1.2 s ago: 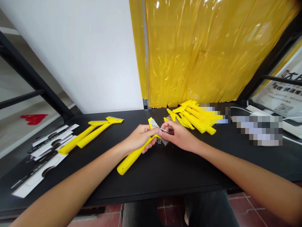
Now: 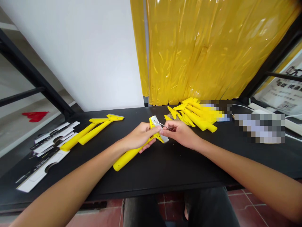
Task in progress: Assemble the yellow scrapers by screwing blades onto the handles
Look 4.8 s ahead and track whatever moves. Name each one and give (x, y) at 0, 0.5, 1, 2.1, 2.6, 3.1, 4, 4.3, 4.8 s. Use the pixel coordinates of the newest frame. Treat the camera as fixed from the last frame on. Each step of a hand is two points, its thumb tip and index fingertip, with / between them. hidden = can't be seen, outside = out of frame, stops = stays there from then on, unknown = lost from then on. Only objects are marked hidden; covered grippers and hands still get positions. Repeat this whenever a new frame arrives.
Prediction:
yellow scraper handle: (137, 149) (137, 149) (138, 149) (138, 149) (138, 147) (138, 148) (139, 148) (139, 146) (136, 137)
metal scraper blade: (160, 129) (160, 128) (159, 128) (160, 131) (159, 129) (161, 133) (163, 131) (162, 128) (148, 115)
yellow blade clamp plate: hidden hidden hidden (176, 115) (176, 116) (164, 126) (160, 133) (159, 130) (146, 118)
small screwdriver: (167, 127) (168, 126) (178, 111) (178, 109) (176, 107) (168, 119) (163, 127) (167, 121) (172, 110)
left hand: (163, 126)/(154, 141) (162, 126)/(154, 142) (161, 127)/(155, 141) (162, 129)/(155, 142) (162, 127)/(156, 140) (161, 129)/(156, 141) (165, 136)/(156, 142) (164, 133)/(156, 141) (153, 118)/(146, 125)
right hand: (159, 132)/(167, 135) (160, 130)/(167, 134) (174, 114)/(178, 118) (172, 111)/(176, 112) (170, 117)/(177, 118) (163, 129)/(165, 125) (158, 133)/(167, 132) (165, 116)/(165, 127) (175, 110)/(174, 107)

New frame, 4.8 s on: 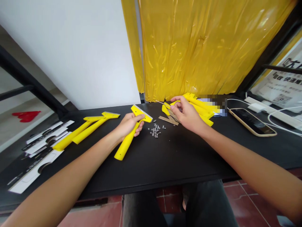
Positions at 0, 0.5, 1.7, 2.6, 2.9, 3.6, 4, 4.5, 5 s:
yellow scraper handle: (131, 135) (132, 138) (134, 143) (139, 150) (139, 149) (137, 145) (147, 126) (151, 123) (151, 125)
metal scraper blade: (143, 112) (146, 114) (152, 117) (153, 121) (155, 120) (155, 120) (157, 116) stops
yellow blade clamp plate: (141, 115) (144, 117) (150, 120) (151, 123) (152, 123) (153, 123) (155, 120) stops
small screwdriver: (167, 107) (163, 115) (166, 116) (161, 120) (164, 117) (160, 121) (161, 116) stops
tiny metal nut: hidden hidden (160, 123) (157, 129) (158, 129) hidden hidden hidden hidden
left hand: (148, 115)/(141, 122) (150, 118)/(145, 124) (152, 122)/(150, 126) (155, 128)/(153, 134) (155, 129)/(153, 134) (155, 126)/(154, 127) (151, 125)/(153, 115) (151, 130)/(154, 128) (151, 130)/(155, 127)
right hand: (170, 106)/(169, 103) (162, 124)/(163, 117) (161, 124)/(162, 125) (156, 130)/(159, 130) (157, 132)/(158, 127) (156, 130)/(165, 132) (156, 124)/(162, 129) (154, 126)/(163, 130) (154, 129)/(164, 129)

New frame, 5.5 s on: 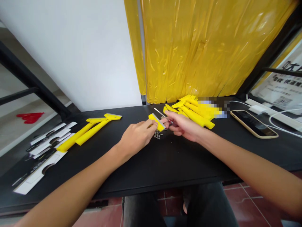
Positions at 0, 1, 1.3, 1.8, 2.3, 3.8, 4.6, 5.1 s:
yellow scraper handle: (152, 125) (137, 134) (137, 135) (139, 134) (144, 141) (144, 143) (144, 142) (141, 139)
metal scraper blade: (159, 120) (151, 114) (152, 115) (154, 116) (165, 124) (166, 127) (165, 125) (156, 115)
small screwdriver: (164, 116) (176, 110) (173, 116) (174, 114) (173, 109) (173, 111) (173, 112) (173, 118)
small silver screw: hidden (166, 129) (166, 129) (166, 126) (157, 122) (156, 124) (156, 124) (152, 118)
left hand: (153, 130)/(155, 129) (149, 119)/(146, 119) (150, 119)/(146, 120) (152, 120)/(147, 121) (159, 127)/(159, 127) (160, 129)/(161, 127) (160, 127)/(159, 126) (156, 121)/(150, 122)
right hand: (164, 112)/(165, 123) (175, 103)/(177, 109) (172, 107)/(175, 113) (171, 105)/(177, 112) (179, 101)/(176, 105) (177, 104)/(176, 108) (177, 106)/(176, 110) (168, 120)/(176, 120)

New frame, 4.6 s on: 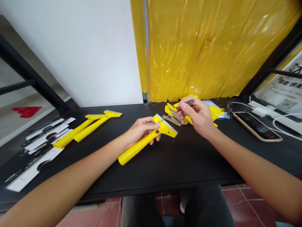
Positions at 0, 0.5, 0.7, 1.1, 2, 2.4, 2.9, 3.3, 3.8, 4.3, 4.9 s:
yellow scraper handle: (145, 141) (142, 138) (140, 137) (136, 138) (134, 140) (133, 141) (132, 141) (133, 142) stops
metal scraper blade: (168, 124) (159, 114) (156, 111) (152, 110) stops
small screwdriver: (177, 111) (177, 117) (173, 116) (169, 114) (166, 119) stops
small silver screw: (159, 122) (154, 116) (152, 114) stops
left hand: (162, 126)/(161, 125) (159, 120)/(152, 120) (157, 118)/(150, 119) (153, 117)/(148, 118) (150, 118)/(148, 118) (150, 117)/(148, 118) (149, 116)/(147, 117) (149, 116)/(147, 116) (149, 116)/(149, 113) stops
right hand: (182, 105)/(180, 109) (172, 119)/(180, 119) (172, 116)/(178, 118) (171, 114)/(175, 118) (166, 121)/(169, 121) (166, 122)/(168, 121) (167, 120)/(168, 124) (168, 119)/(168, 126) (165, 122)/(167, 128) (165, 122)/(168, 122) (168, 120)/(170, 125)

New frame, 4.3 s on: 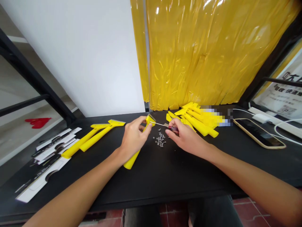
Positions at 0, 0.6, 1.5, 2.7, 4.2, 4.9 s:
yellow scraper handle: (138, 151) (138, 152) (138, 151) (138, 152) (143, 146) (149, 130)
metal scraper blade: (152, 117) (152, 117) (152, 118) (153, 118) (159, 120) (159, 120)
small screwdriver: (169, 128) (168, 127) (168, 125) (167, 128) (169, 121) (171, 117)
left hand: (152, 125)/(152, 121) (151, 125)/(152, 121) (151, 125)/(151, 121) (152, 125)/(151, 121) (160, 129)/(159, 123) (154, 131)/(152, 112)
right hand: (167, 130)/(170, 130) (170, 128)/(172, 133) (170, 127)/(171, 131) (166, 130)/(170, 136) (167, 127)/(172, 132) (168, 122)/(173, 130)

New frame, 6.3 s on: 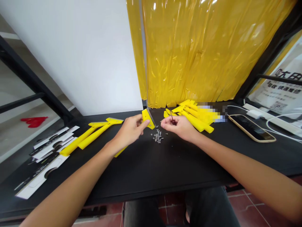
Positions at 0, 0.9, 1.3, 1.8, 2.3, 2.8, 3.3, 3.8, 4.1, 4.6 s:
yellow scraper handle: (141, 128) (139, 157) (142, 150) (142, 124) (135, 130) (136, 131) (139, 133) (141, 133) stops
metal scraper blade: (151, 117) (164, 137) (163, 131) (155, 117) (157, 123) (158, 124) (162, 130) (165, 133) stops
yellow blade clamp plate: (148, 119) (160, 137) (159, 132) hidden hidden hidden hidden hidden hidden hidden
small screwdriver: (171, 117) (169, 122) (166, 113) (167, 112) (174, 116) (177, 123) (177, 115) (174, 121) stops
small silver screw: hidden hidden hidden hidden (167, 134) (167, 135) (165, 126) (160, 135) stops
tiny metal nut: (161, 125) (158, 131) hidden hidden hidden hidden hidden hidden hidden hidden
left hand: (150, 122)/(147, 126) (162, 137)/(158, 141) (160, 127)/(159, 135) (151, 121)/(147, 126) (150, 129)/(153, 125) (151, 131)/(154, 126) (154, 138)/(157, 132) (156, 140)/(159, 134) stops
right hand: (162, 126)/(162, 127) (158, 132)/(161, 132) (165, 118)/(163, 122) (166, 115)/(163, 124) (171, 118)/(175, 118) (175, 114)/(182, 119) (180, 105)/(185, 109) (175, 109)/(180, 116) stops

